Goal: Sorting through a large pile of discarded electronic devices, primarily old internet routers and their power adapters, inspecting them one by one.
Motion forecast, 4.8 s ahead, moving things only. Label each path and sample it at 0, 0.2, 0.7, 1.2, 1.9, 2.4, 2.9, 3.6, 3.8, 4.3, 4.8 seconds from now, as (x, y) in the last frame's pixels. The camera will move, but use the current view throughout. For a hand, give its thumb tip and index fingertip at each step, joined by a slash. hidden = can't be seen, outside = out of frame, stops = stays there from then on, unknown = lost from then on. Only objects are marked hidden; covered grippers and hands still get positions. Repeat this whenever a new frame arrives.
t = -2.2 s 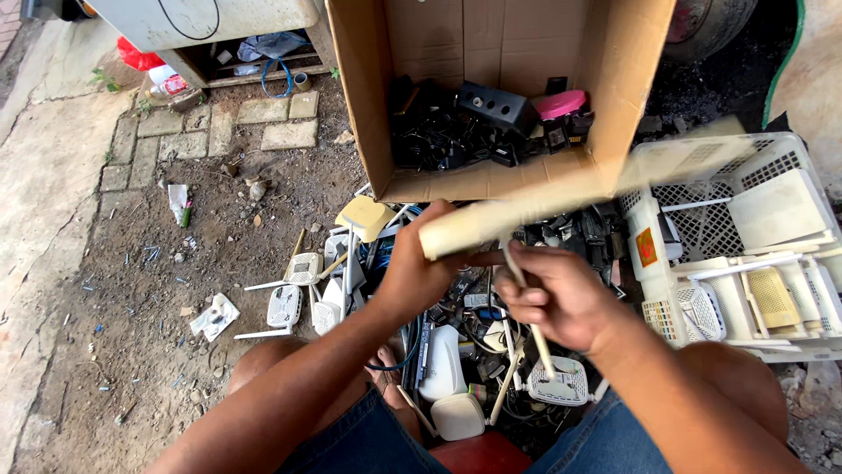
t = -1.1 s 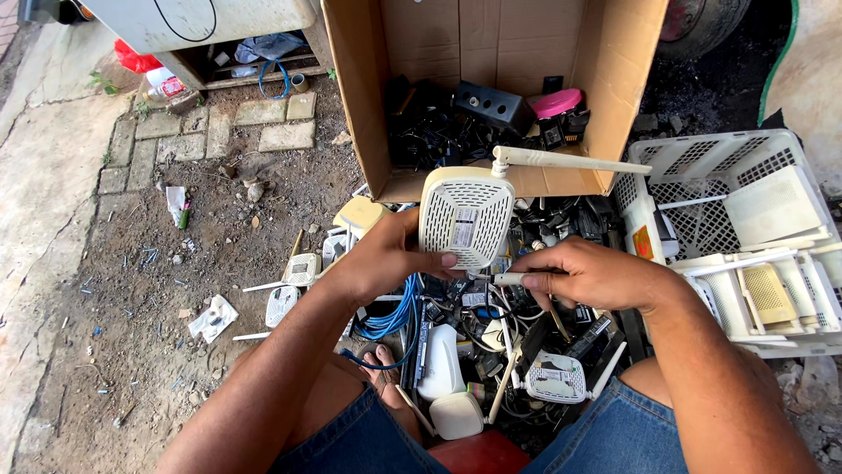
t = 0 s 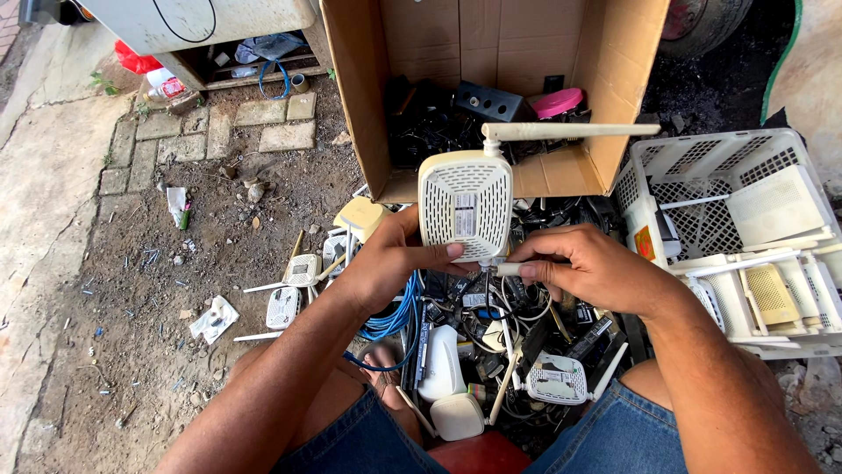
cream router with two antennas: (464, 208) (469, 208) (457, 194) (434, 176) (430, 182) (426, 179) (477, 197) (475, 213) (491, 227) (500, 227) (513, 230)
left hand: (464, 252)/(469, 229) (469, 247)/(472, 229) (464, 234)/(462, 219) (452, 217)/(452, 202) (461, 222)/(455, 205) (459, 222)/(452, 205) (478, 240)/(479, 213) (419, 212)/(440, 184) (427, 216)/(462, 193) (451, 244)/(446, 170) (460, 247)/(467, 189)
right hand: (519, 269)/(512, 279) (512, 258)/(505, 271) (512, 260)/(506, 267) (499, 263)/(502, 254) (505, 241)/(517, 235) (503, 248)/(502, 231) (488, 268)/(481, 241) (594, 225)/(559, 170) (574, 232)/(557, 172) (562, 224)/(565, 162) (572, 207)/(577, 156)

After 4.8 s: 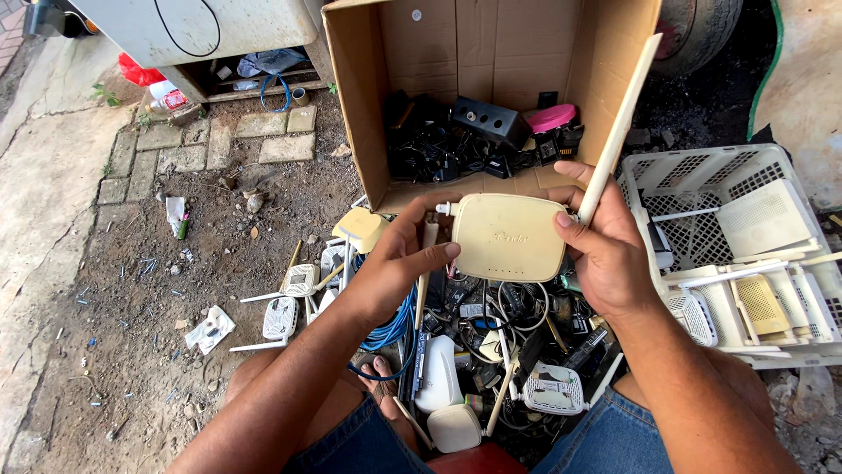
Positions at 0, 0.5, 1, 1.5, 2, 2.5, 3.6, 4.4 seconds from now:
cream router with two antennas: (508, 237) (504, 238) (499, 241) (496, 233) (473, 215) (464, 224) (463, 206) (467, 202)
left hand: (457, 252)/(463, 198) (457, 247)/(456, 208) (456, 247)/(451, 217) (453, 236)/(440, 185) (438, 219)/(437, 193) (431, 205)/(421, 193) (423, 200)/(428, 199) (434, 203)/(448, 209)
right hand: (564, 215)/(569, 167) (562, 212)/(563, 167) (552, 220)/(553, 172) (544, 211)/(552, 145) (527, 274)/(491, 210) (498, 266)/(485, 286) (505, 252)/(502, 244) (534, 218)/(513, 196)

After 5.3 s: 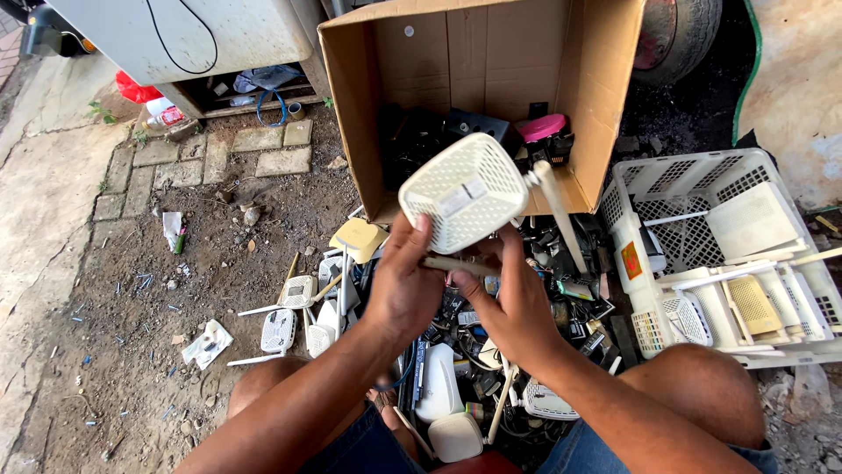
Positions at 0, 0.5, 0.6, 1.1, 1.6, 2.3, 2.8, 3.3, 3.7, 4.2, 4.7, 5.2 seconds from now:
cream router with two antennas: (463, 194) (539, 185) (593, 149) (747, 211) (736, 232) (723, 241) stops
black power adapter with thick cord: hidden hidden hidden hidden hidden hidden hidden hidden hidden (520, 293) (524, 347) (514, 318)
left hand: (419, 214)/(434, 195) (466, 237)/(479, 230) (469, 244)/(473, 226) (423, 241)/(431, 228) (392, 287)/(395, 271) (422, 286)/(426, 274) (463, 266)/(468, 263) (454, 280)/(435, 276) (445, 284)/(439, 266) (482, 308)/(478, 252) (503, 305)/(509, 280) (446, 272)/(446, 251)
right hand: (452, 275)/(490, 217) (520, 219)/(515, 211) (569, 191)/(568, 203) (757, 222)/(772, 214) (752, 241)/(755, 245) (738, 237)/(743, 226) (604, 228)/(616, 228) (540, 276)/(556, 250) (527, 271)/(533, 269) (533, 265)/(510, 275) (522, 262)/(513, 258) (509, 281)/(526, 287)

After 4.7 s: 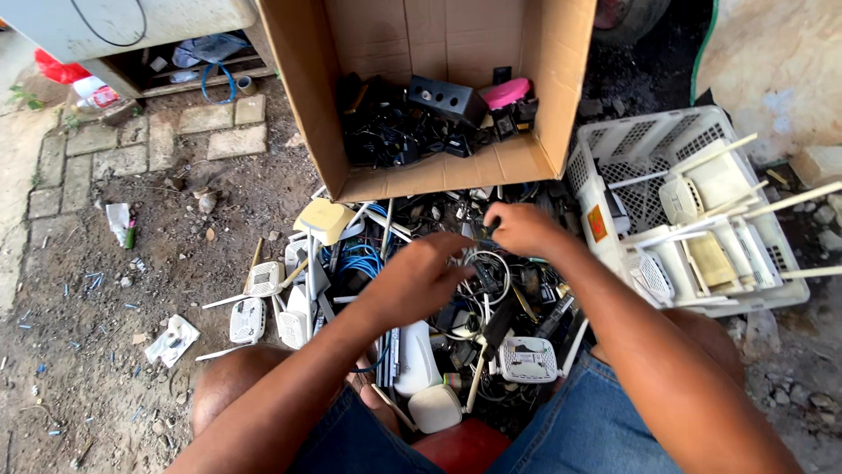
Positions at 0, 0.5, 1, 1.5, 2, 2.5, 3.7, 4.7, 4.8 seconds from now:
black power adapter with thick cord: (500, 316) (489, 288) (460, 288) (451, 311) (403, 314) (421, 243) (442, 297) (438, 310) (439, 300)
left hand: (475, 276)/(480, 250) (416, 247)/(415, 225) (450, 261)/(442, 215) (490, 277)/(487, 267) (446, 236)/(447, 241) (418, 247)/(425, 229) (472, 229)/(460, 196) (486, 272)/(491, 267) (478, 263)/(484, 258)
right hand: (494, 232)/(484, 228) (483, 251)/(500, 257) (431, 223)/(438, 244) (654, 61)/(658, 94) (443, 244)/(427, 178) (452, 188)/(449, 174) (470, 148)/(459, 154) (430, 189)/(423, 169) (425, 215)/(419, 134)

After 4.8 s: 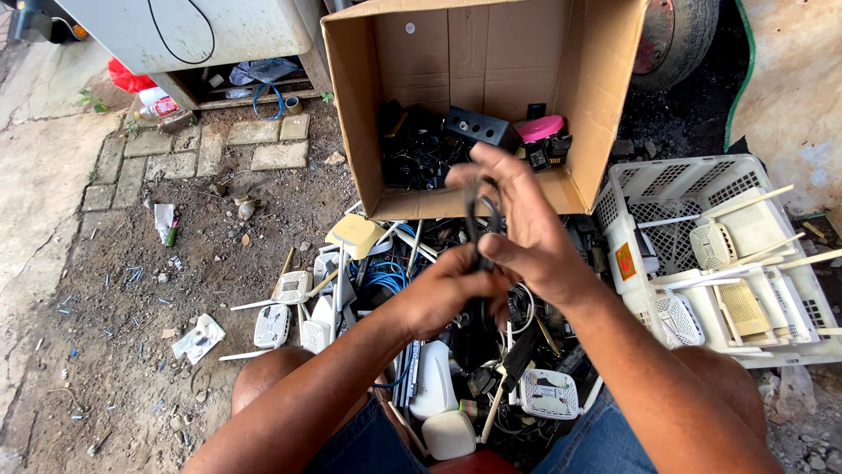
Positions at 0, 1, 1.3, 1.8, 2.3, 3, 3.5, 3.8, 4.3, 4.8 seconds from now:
black power adapter with thick cord: (474, 323) (452, 238) (458, 269) (474, 255) (449, 201) (470, 207) (474, 207) (477, 204) (472, 200) (481, 198)
left hand: (511, 290)/(517, 287) (398, 199)/(405, 175) (401, 207)/(405, 193) (448, 244)/(448, 210) (422, 205)/(410, 177) (433, 223)/(431, 193) (444, 233)/(440, 201) (450, 232)/(443, 201) (452, 233)/(445, 192) (460, 238)/(462, 207)
right hand: (472, 241)/(468, 166) (461, 237)/(460, 225) (460, 265)/(459, 271) (474, 252)/(473, 257) (481, 224)/(481, 177) (511, 223)/(506, 179) (516, 216)/(506, 172) (518, 204)/(498, 160) (510, 203)/(485, 155) (520, 199)/(489, 156)

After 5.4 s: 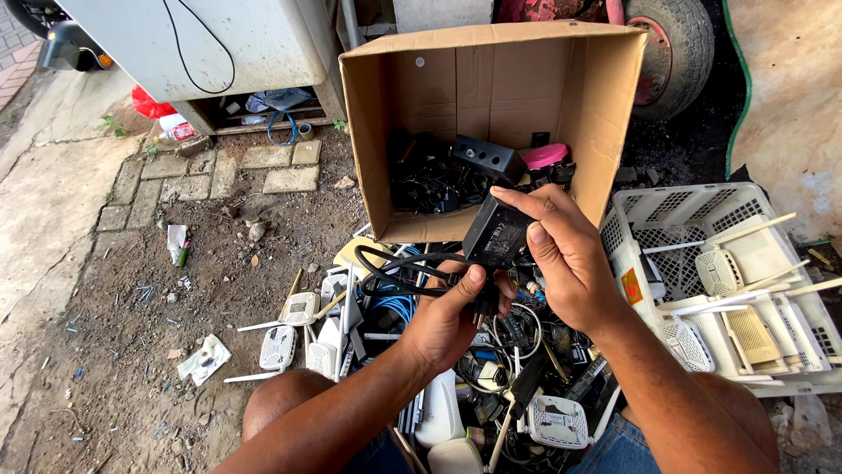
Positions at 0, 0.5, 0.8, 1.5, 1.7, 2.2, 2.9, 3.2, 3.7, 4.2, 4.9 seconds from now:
black power adapter with thick cord: (499, 230) (498, 240) (500, 241) (498, 244) (499, 244) (498, 244) (500, 244) (508, 230) (449, 258) (424, 255) (467, 267)
left hand: (481, 269)/(504, 254) (487, 278)/(509, 261) (490, 281)/(513, 265) (491, 283)/(513, 259) (492, 285)/(515, 261) (492, 284)/(516, 262) (490, 282)/(519, 308) (486, 269)/(513, 282) (420, 234)/(431, 213) (464, 256)/(451, 234) (497, 316)/(473, 240)
right hand: (536, 220)/(496, 191) (535, 222)/(493, 196) (535, 223)/(490, 195) (538, 224)/(490, 199) (537, 224)/(488, 200) (537, 225)/(489, 198) (531, 230)/(494, 198) (538, 229)/(504, 186) (472, 253)/(452, 260) (474, 238)/(457, 244) (448, 258)/(464, 221)

